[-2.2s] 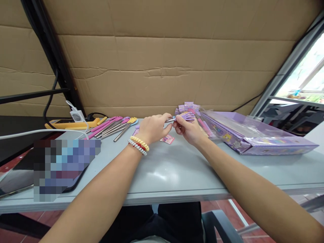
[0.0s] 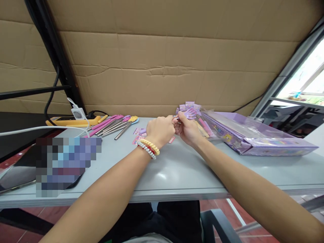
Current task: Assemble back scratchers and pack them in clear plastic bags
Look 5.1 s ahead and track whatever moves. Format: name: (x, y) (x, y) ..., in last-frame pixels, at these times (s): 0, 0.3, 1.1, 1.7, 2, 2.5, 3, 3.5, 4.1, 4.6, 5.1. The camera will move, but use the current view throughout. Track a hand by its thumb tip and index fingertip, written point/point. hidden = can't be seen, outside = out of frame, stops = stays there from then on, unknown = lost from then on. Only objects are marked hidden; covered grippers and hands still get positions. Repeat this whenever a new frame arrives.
purple telescopic back scratcher: (176, 119) (175, 118) (193, 118) (182, 129) (181, 131) (180, 132) (178, 132) (188, 121) (220, 116) (219, 125) (215, 124)
purple label card: (142, 132) (142, 132) (142, 132) (142, 132) (142, 132) (149, 128) (149, 132) stops
left hand: (174, 120)/(170, 125) (173, 122)/(171, 119) (138, 123)/(137, 124) (143, 133)/(137, 131) (140, 133)/(136, 129) (147, 127)/(146, 128) (141, 125)/(139, 127) (141, 129)/(140, 129) (145, 128)/(143, 130) stops
right hand: (180, 110)/(176, 122) (185, 107)/(180, 117) (192, 108)/(191, 119) (176, 130)/(185, 133) (175, 132)/(185, 134) (175, 133)/(178, 134) (174, 133)/(178, 138) (183, 119)/(186, 125) (215, 118)/(211, 117) (207, 123)/(207, 122) (207, 122)/(212, 117)

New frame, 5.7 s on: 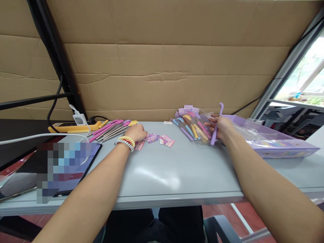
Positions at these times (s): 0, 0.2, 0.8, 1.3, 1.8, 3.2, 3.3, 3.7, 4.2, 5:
purple telescopic back scratcher: (217, 125) (222, 124) (217, 124) (198, 123) (188, 132) (187, 137) (187, 136) (187, 133) (187, 131) (184, 129)
clear plastic bag: (209, 123) (210, 124) (206, 123) (180, 119) (169, 136) (154, 120) (154, 120) (151, 108) (152, 110) (149, 102)
left hand: (146, 134)/(143, 136) (146, 134)/(143, 136) (146, 134)/(144, 136) (158, 119)/(157, 126) (165, 129)/(164, 123) (147, 115)/(143, 110) (148, 113)/(144, 111) (162, 123)/(158, 121) (169, 125)/(164, 122) (170, 126)/(163, 126)
right hand: (210, 122)/(212, 116) (215, 120)/(218, 115) (212, 122)/(213, 115) (191, 123)/(183, 112) (181, 135)/(173, 133) (173, 141)/(175, 137) (173, 138)/(176, 135) (174, 136)/(175, 132) (174, 129)/(177, 132) (168, 135)/(175, 129)

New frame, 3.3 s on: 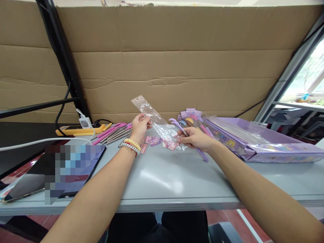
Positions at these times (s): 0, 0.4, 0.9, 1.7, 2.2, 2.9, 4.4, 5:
purple telescopic back scratcher: (190, 139) (189, 136) (190, 135) (187, 132) (185, 134) (187, 132) (185, 134) (169, 127)
clear plastic bag: (157, 124) (153, 112) (155, 114) (152, 106) (147, 115) (147, 110) (151, 108) (137, 108)
left hand: (151, 117)/(147, 115) (164, 126)/(160, 124) (171, 128)/(167, 125) (173, 129)/(166, 129) (172, 126)/(164, 127) (163, 121)/(160, 120) (175, 128)/(173, 127) (157, 115)/(151, 118)
right hand: (176, 141)/(178, 138) (176, 139)/(178, 135) (176, 133)/(180, 135) (171, 138)/(177, 132) (177, 136)/(176, 132) (173, 131)/(176, 130) (175, 130)/(178, 126) (176, 137)/(180, 138)

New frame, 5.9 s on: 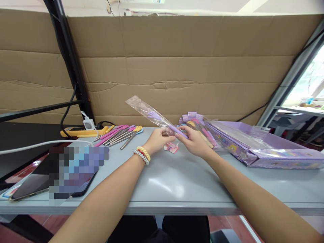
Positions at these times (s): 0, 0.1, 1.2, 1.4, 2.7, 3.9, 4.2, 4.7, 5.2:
purple telescopic back scratcher: (169, 126) (169, 124) (162, 129) (163, 129) (163, 124) (160, 123) (165, 124) stops
clear plastic bag: (151, 114) (149, 110) (158, 125) (160, 124) (160, 119) (156, 115) (162, 116) stops
left hand: (178, 138)/(177, 135) (175, 130)/(173, 129) (165, 122)/(164, 125) (167, 123)/(167, 127) (178, 133)/(175, 130) (172, 133)/(167, 125) (176, 136)/(174, 128) (179, 145)/(175, 128) (177, 146)/(174, 129)
right hand: (176, 134)/(176, 131) (177, 133)/(177, 130) (173, 151)/(183, 141) (174, 153)/(179, 137) (176, 145)/(176, 130) (175, 142)/(174, 143) (176, 141)/(175, 144) (177, 140)/(179, 143) (175, 140)/(181, 146)

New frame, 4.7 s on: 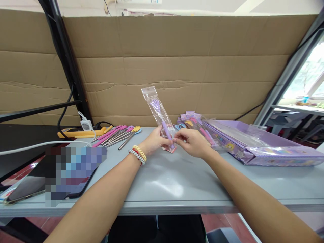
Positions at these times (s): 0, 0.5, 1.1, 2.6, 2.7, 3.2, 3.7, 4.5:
purple telescopic back scratcher: (164, 124) (163, 124) (165, 123) (166, 122) (166, 121) (170, 124) (167, 129) (156, 120)
clear plastic bag: (159, 115) (159, 115) (160, 114) (161, 115) (163, 114) (171, 119) (168, 125) (162, 114)
left hand: (176, 144)/(173, 127) (174, 145)/(172, 129) (177, 141)/(174, 131) (180, 138)/(176, 134) (179, 137)/(176, 133) (172, 140)/(173, 139) (166, 144)/(168, 142) (147, 133)/(149, 129)
right hand: (174, 139)/(176, 142) (172, 139)/(179, 145) (175, 135)/(184, 144) (176, 132)/(183, 141) (176, 132)/(183, 141) (172, 138)/(184, 147) (175, 139)/(185, 146) (171, 146)/(172, 142)

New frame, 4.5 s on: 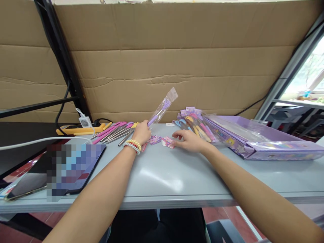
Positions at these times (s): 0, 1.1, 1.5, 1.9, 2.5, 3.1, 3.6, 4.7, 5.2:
purple telescopic back scratcher: (156, 116) (162, 122) (164, 123) (166, 124) (165, 125) (162, 124) (163, 126) stops
clear plastic bag: (161, 109) (169, 117) (171, 119) (172, 122) (171, 124) (168, 122) (169, 123) stops
pink label card: (169, 141) (174, 137) (193, 118) (195, 117) (196, 118) (189, 122) (185, 127) (198, 120) (200, 119)
left hand: (147, 129)/(149, 126) (148, 133)/(150, 130) (148, 133)/(150, 131) (150, 134)/(154, 131) (150, 133)/(153, 130) (147, 132)/(149, 129) (149, 135)/(150, 131) stops
right hand: (171, 142)/(171, 138) (171, 138)/(177, 142) (192, 121)/(192, 122) (194, 119)/(199, 125) (192, 119)/(200, 126) (189, 126)/(194, 129) (186, 130)/(193, 132) (198, 125)/(203, 126) (199, 122)/(203, 117)

